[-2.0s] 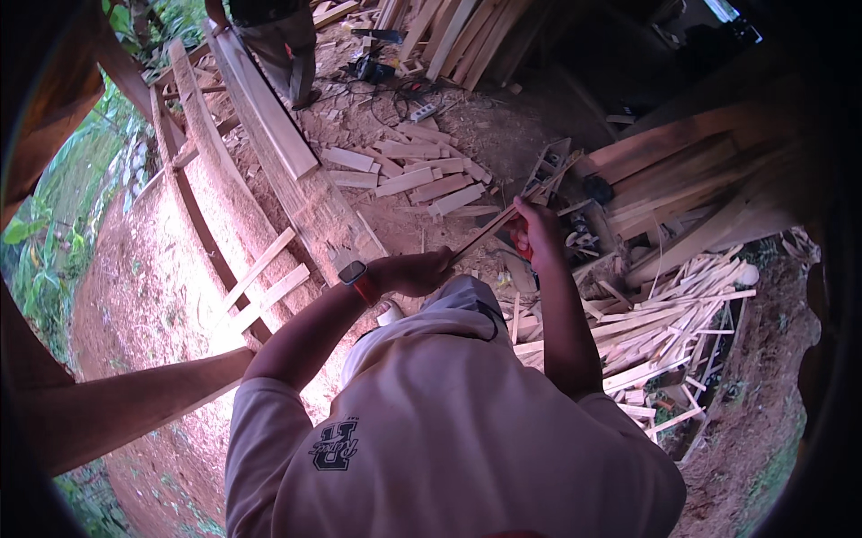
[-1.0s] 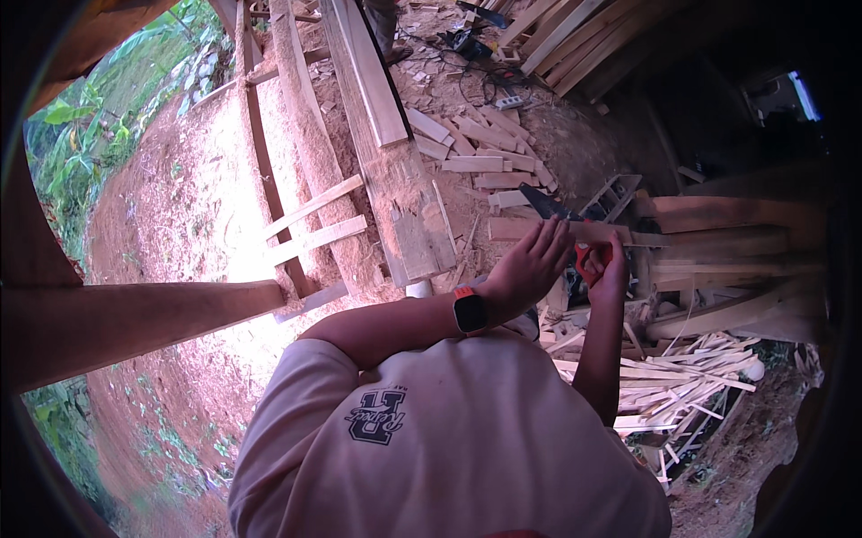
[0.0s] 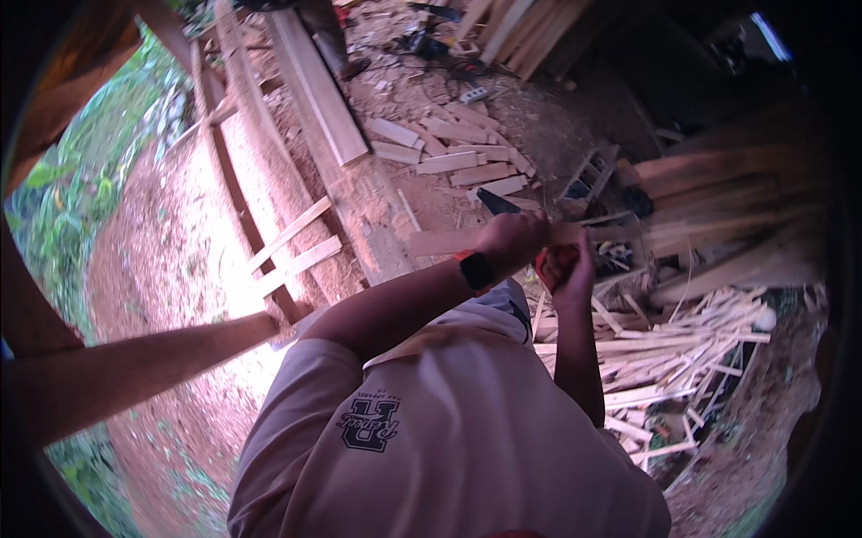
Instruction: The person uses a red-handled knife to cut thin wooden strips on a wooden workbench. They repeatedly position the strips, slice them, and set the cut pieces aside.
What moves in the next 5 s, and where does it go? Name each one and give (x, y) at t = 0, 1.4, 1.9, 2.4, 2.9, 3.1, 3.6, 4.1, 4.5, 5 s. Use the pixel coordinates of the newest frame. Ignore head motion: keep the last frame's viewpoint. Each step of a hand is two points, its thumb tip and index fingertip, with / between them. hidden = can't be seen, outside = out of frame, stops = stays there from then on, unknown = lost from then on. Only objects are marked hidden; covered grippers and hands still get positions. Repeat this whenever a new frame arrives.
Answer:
red-handled saw knife: (525, 235) (539, 247) (540, 250) (538, 249) (540, 249) (539, 255) (467, 251) (458, 253) (453, 259) (431, 247)
long thin wooden strip: (566, 234) (579, 237) (580, 236) (578, 234) (580, 234) (566, 233) (463, 228) (450, 227) (438, 239) (427, 237)
short flat wooden strip: (492, 239) (502, 239) (500, 237) (498, 236) (500, 236) (483, 242) (403, 255) (396, 259) (383, 266) (373, 262)
left hand: (534, 239)/(531, 226) (544, 240)/(538, 232) (542, 241)/(537, 229) (541, 237)/(535, 228) (541, 236)/(534, 228) (526, 238)/(520, 229) (434, 242)/(428, 237) (444, 248)/(433, 222) (441, 242)/(439, 235) (428, 235)/(423, 233)
right hand: (582, 233)/(558, 235) (592, 234)/(571, 234) (589, 232)/(567, 232) (588, 231)/(566, 232) (587, 231)/(567, 231) (576, 229)/(554, 231) (473, 228)/(478, 233) (453, 229)/(458, 234) (448, 240)/(452, 244) (426, 233)/(428, 236)

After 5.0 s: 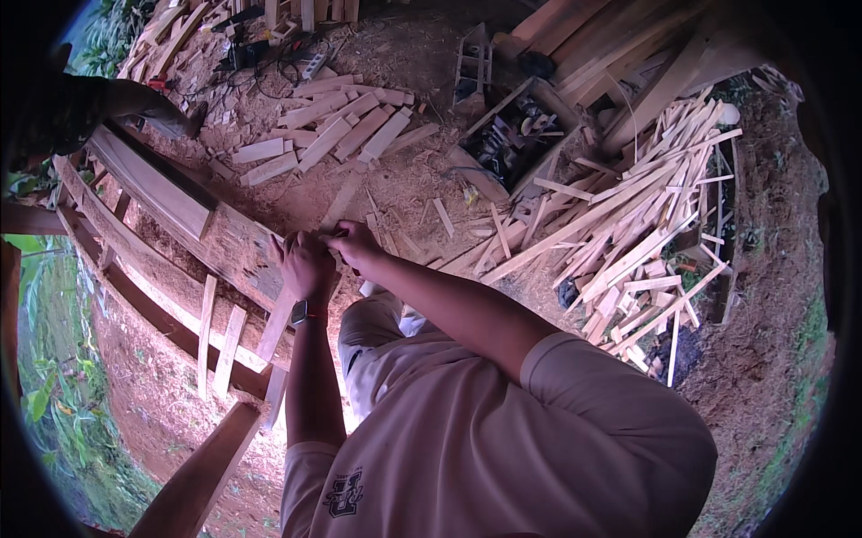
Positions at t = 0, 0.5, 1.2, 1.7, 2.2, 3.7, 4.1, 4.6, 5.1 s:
red-handled saw knife: (331, 247) (379, 230) (465, 201) (323, 223) (324, 232) (326, 216) (306, 221) (316, 225) (358, 251)
right hand: (317, 238)/(322, 239) (317, 238)/(320, 236) (492, 231)/(489, 208) (376, 248)/(365, 226) (379, 256)/(364, 234) (389, 248)/(374, 223) (355, 239)/(342, 221) (364, 250)/(349, 230) (421, 285)/(405, 262)

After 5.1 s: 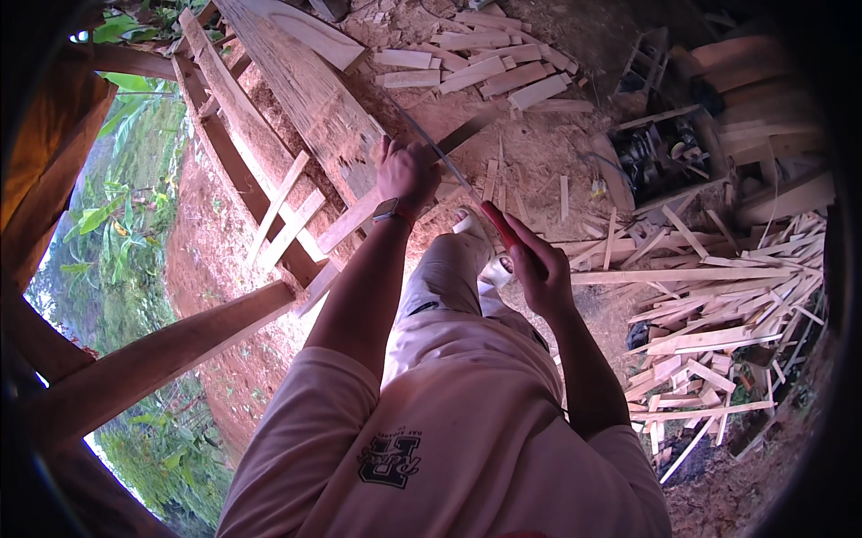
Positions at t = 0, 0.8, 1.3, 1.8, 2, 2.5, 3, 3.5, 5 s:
red-handled saw knife: (466, 186) (446, 151) (474, 199) (492, 224) (492, 222) (494, 224) (573, 184) (582, 192) (553, 202)
long thin wooden strip: (428, 157) (426, 157) (426, 161) (422, 168) (412, 180) (412, 183) (384, 231) (384, 231) (398, 180)
short flat wooden strip: (369, 206) (369, 203) (368, 207) (371, 203) (368, 202) (371, 201) (367, 206) (341, 211) (297, 224)
left hand: (429, 161)/(427, 157) (434, 164)/(428, 154) (435, 165)/(427, 157) (438, 163)/(429, 156) (437, 171)/(424, 154) (445, 170)/(429, 149) (436, 173)/(425, 147) (399, 173)/(389, 148) (443, 161)/(434, 144)
right hand: (514, 251)/(508, 219) (490, 206)/(485, 175) (526, 263)/(520, 232) (546, 300)/(543, 262) (546, 304)/(543, 267) (548, 307)/(547, 268) (621, 293)/(629, 249) (630, 288)/(632, 248) (602, 303)/(608, 260)

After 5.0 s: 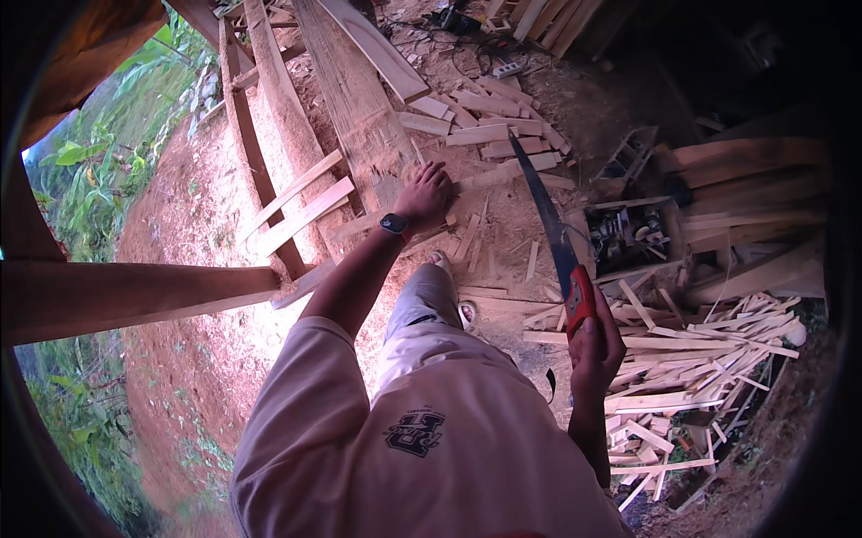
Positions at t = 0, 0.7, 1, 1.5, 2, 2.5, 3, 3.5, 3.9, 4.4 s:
red-handled saw knife: (558, 239) (500, 233) (502, 238) (505, 239) (504, 230) (513, 227) (514, 261) (521, 241) (459, 155) (460, 157)
right hand: (587, 320)/(592, 290) (532, 305)/(536, 273) (537, 309)/(540, 277) (535, 306)/(539, 272) (538, 290)/(539, 258) (549, 298)/(550, 265) (542, 326)/(544, 295) (550, 322)/(555, 286) (485, 196)/(485, 173) (486, 195)/(486, 173)

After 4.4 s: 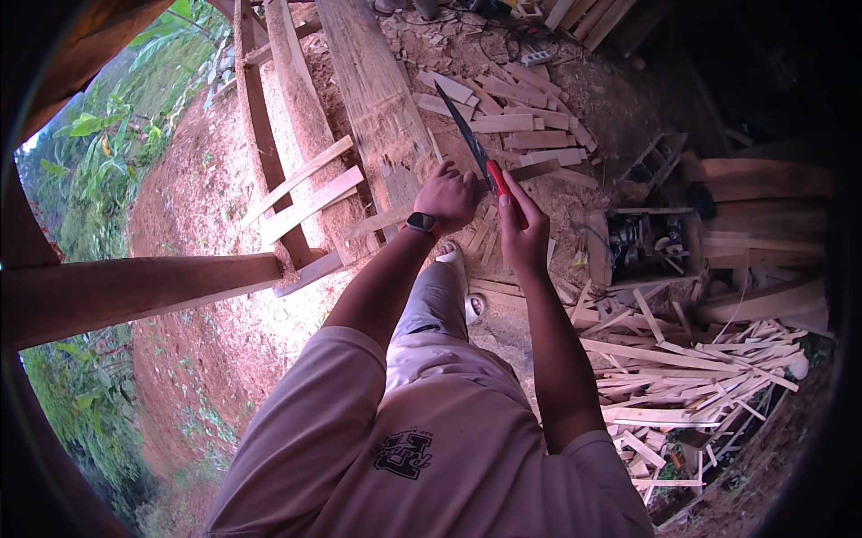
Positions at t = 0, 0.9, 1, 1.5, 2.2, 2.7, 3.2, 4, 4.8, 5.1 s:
red-handled saw knife: (478, 155) (552, 284) (551, 249) (503, 198) (500, 218) (499, 225) (501, 223) (503, 226) (496, 211) (502, 218)
right hand: (504, 199)/(506, 174) (584, 386)/(590, 351) (572, 345)/(580, 309) (526, 267)/(534, 234) (525, 289)/(531, 256) (527, 297)/(532, 265) (530, 294)/(535, 262) (531, 293)/(536, 260) (526, 276)/(530, 244) (535, 278)/(538, 247)

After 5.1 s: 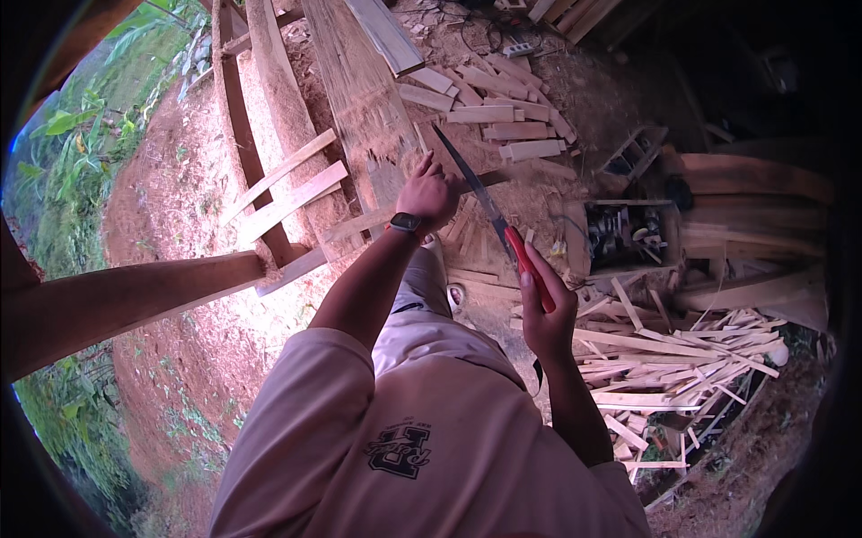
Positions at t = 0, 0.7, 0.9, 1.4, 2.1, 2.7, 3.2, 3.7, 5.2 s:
red-handled saw knife: (493, 215) (493, 216) (488, 214) (497, 201) (499, 222) (509, 236) (525, 246) (495, 220) (477, 189)
right hand: (525, 275)/(528, 245) (519, 279)/(523, 249) (508, 277)/(512, 246) (525, 248)/(529, 220) (523, 270)/(528, 237) (537, 298)/(542, 267) (554, 318)/(559, 287) (508, 276)/(518, 243) (482, 229)/(491, 200)

